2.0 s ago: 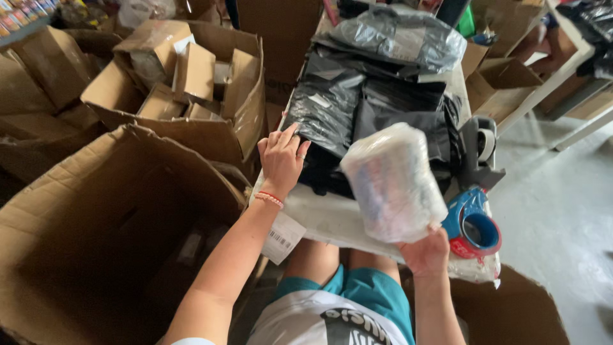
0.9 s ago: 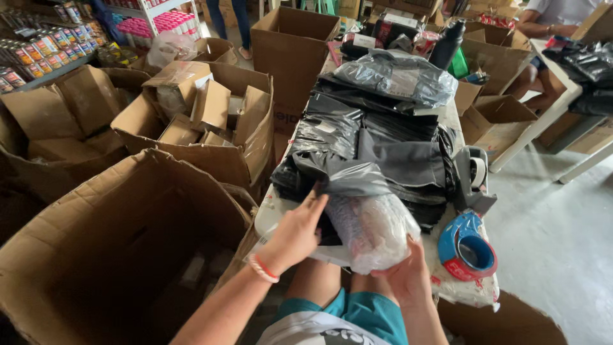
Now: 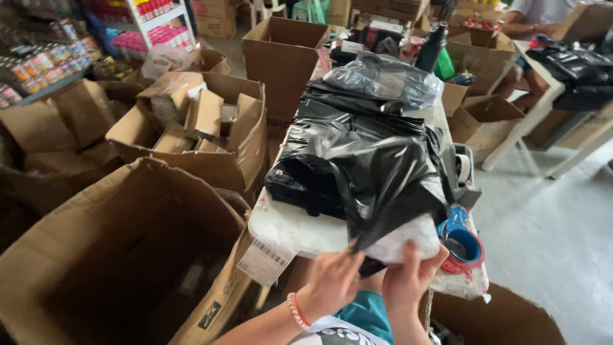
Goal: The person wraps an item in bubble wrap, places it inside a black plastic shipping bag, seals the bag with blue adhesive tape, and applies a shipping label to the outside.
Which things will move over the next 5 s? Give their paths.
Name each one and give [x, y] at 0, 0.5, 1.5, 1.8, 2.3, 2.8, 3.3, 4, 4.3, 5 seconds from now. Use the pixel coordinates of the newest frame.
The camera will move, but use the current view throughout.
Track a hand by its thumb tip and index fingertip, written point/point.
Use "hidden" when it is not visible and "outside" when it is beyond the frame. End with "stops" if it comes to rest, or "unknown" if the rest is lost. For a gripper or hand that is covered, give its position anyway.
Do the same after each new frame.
bubble-wrapped item with pink and blue print: [402, 240] [368, 234] hidden hidden hidden hidden hidden hidden hidden hidden
black plastic shipping bag: [374, 182] [364, 165] [363, 194] [345, 199] [342, 209] [344, 207] [343, 208] [349, 181] [353, 194] [346, 215]
left hand: [355, 279]/[363, 251] [336, 259]/[327, 229] [315, 270]/[312, 268] [307, 279]/[302, 281] [309, 282]/[301, 277] [306, 296]/[303, 284] [309, 244]/[319, 217] [330, 222]/[337, 198] [335, 234]/[348, 215] [321, 226]/[336, 213]
right hand: [419, 243]/[420, 234] [400, 231]/[405, 208] [370, 210]/[380, 194] [349, 201]/[359, 183] [363, 257]/[370, 234] [313, 302]/[298, 268] [328, 299]/[319, 284] [587, 285]/[589, 279] [458, 318]/[459, 302] [412, 208]/[419, 192]

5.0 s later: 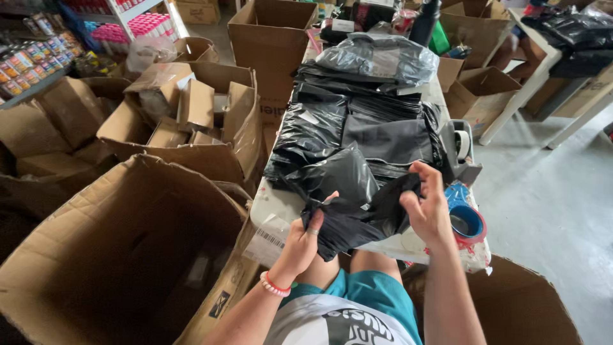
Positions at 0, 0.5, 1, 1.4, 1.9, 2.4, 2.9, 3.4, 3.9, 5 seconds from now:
black plastic shipping bag: [347, 196] [348, 197] [350, 194] [356, 189] [367, 196] [360, 184] [377, 203] [377, 203] [357, 202] [325, 192]
blue tape dispenser with red fragile tape: [464, 217] [464, 217] [464, 217] [464, 217] [453, 207] [461, 216] [478, 213] [471, 212] [428, 235] [402, 234]
left hand: [321, 209]/[336, 195] [310, 200]/[324, 202] [320, 205]/[320, 199] [338, 162]/[342, 159] [351, 167]/[355, 169] [382, 201]/[384, 191] [399, 167]/[420, 190] [401, 138]/[399, 149] [347, 168]/[341, 173] [340, 209]/[316, 169]
right hand: [412, 186]/[419, 170] [387, 168]/[388, 167] [375, 196]/[372, 189] [377, 222]/[381, 222] [433, 220]/[459, 198] [483, 216]/[484, 201] [541, 235]/[526, 214] [508, 245]/[518, 228] [443, 245]/[446, 226] [408, 248]/[414, 224]

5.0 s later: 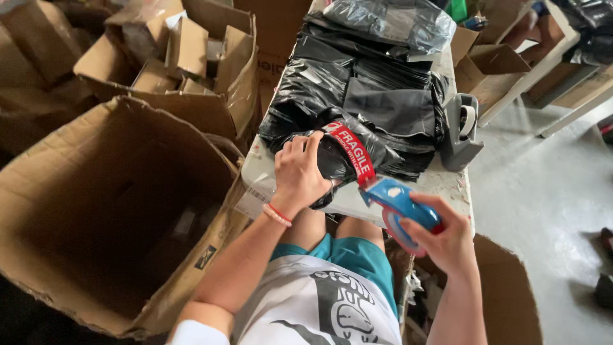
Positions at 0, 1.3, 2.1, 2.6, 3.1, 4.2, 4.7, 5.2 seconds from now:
black plastic shipping bag: [335, 158] [317, 137] stops
blue tape dispenser with red fragile tape: [404, 211] [379, 197] [446, 191] [450, 197] stops
white barcode shipping label: [254, 200] [254, 200] [299, 204] [326, 206] [350, 196] [367, 221] [369, 224] [282, 177]
left hand: [340, 179]/[320, 135] [323, 131]/[312, 109] [288, 200]/[261, 164] [312, 215]/[318, 201] [345, 205]/[333, 179] [357, 233]/[355, 227] [336, 210]/[337, 210] [211, 169]/[218, 169]
right hand: [405, 225]/[414, 202] [367, 203]/[374, 182] [412, 203]/[425, 185] [361, 225]/[363, 209] [370, 244]/[377, 235] [369, 238]/[367, 232] [371, 245]/[365, 238] [540, 268]/[539, 262]

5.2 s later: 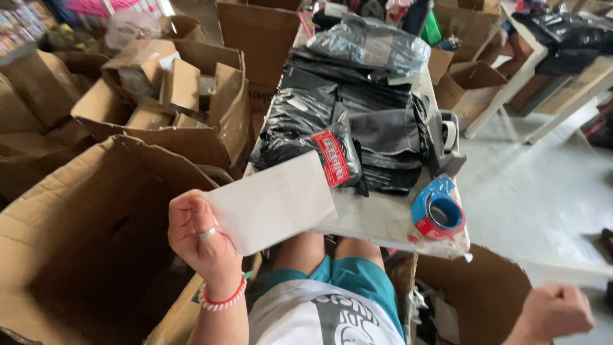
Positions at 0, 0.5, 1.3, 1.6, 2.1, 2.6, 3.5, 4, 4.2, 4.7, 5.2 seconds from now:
black plastic shipping bag: [308, 155] [308, 155] [308, 155] [308, 155] [315, 170] [319, 167] [327, 175] hidden hidden hidden hidden
white barcode shipping label: [271, 203] [396, 292] [326, 164] [327, 162] [330, 175] [315, 162] [321, 213] hidden hidden hidden hidden
left hand: [204, 202]/[211, 202] [367, 250]/[378, 230] [361, 238]/[367, 235] [356, 203]/[347, 172] [342, 161]/[334, 126] [306, 131]/[306, 133] [222, 177]/[259, 163] [380, 200]/[391, 191] [357, 151]/[365, 145] [265, 105]/[264, 104] [245, 191]/[237, 179]
right hand: [538, 272]/[536, 266] [469, 261]/[465, 231] [327, 169]/[342, 171] [341, 169]/[349, 164] [339, 179]/[355, 166] [326, 191]/[338, 173] [317, 211]/[326, 179] [384, 174]/[386, 160] [348, 135]/[353, 116] [327, 204]/[327, 178] [324, 246]/[321, 218]

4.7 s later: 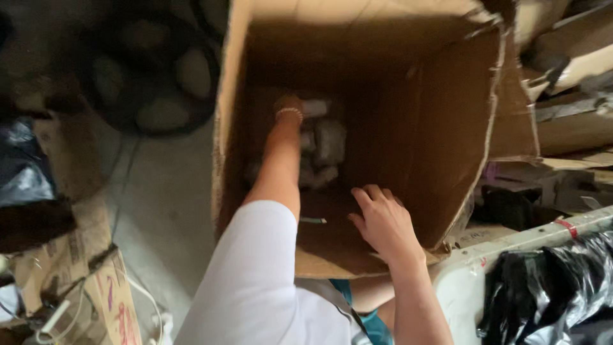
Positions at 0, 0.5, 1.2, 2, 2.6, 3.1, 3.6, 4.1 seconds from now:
bubble-wrapped item with orange patch: [273, 172] [276, 184] [291, 184] [357, 159] [295, 175] [275, 214] [264, 238] [263, 228]
white barcode shipping label: hidden hidden hidden [387, 137] [310, 174] [309, 207] [297, 222] [297, 223]
left hand: [298, 104]/[298, 102] [269, 188]/[262, 175] [291, 184]/[284, 166] [342, 157]/[368, 165] [324, 156]/[295, 123] [312, 196]/[286, 185] [293, 210]/[279, 205] [300, 212]/[289, 207]
right hand: [351, 216]/[354, 189] [344, 260]/[344, 230] [332, 228]/[339, 221] [464, 197]/[408, 160] [337, 210]/[368, 168] [342, 227]/[360, 188] [336, 240]/[352, 202] [324, 256]/[339, 200]

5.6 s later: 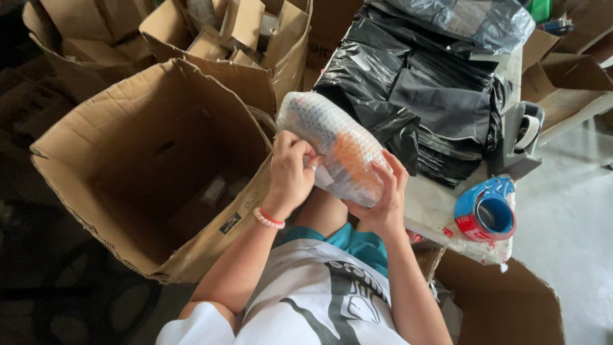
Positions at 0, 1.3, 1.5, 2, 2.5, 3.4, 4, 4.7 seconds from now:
bubble-wrapped item with orange patch: [333, 149] [451, 129] [432, 120] [427, 122] [423, 129] [457, 135] [458, 142] [403, 129]
white barcode shipping label: [322, 174] [299, 158] [307, 181] [304, 192] [305, 189] [310, 183] stops
left hand: [319, 160]/[312, 158] [286, 143]/[282, 125] [309, 158]/[309, 145] [308, 164]/[294, 149] [310, 168]/[282, 128] [354, 99]/[347, 86] [370, 128]/[374, 125] [336, 138]/[322, 136]
right hand: [345, 200]/[374, 165] [467, 169]/[434, 139] [458, 167]/[429, 137] [455, 175]/[433, 144] [456, 187]/[434, 150] [472, 186]/[444, 156] [459, 186]/[435, 163] [456, 178]/[430, 151]

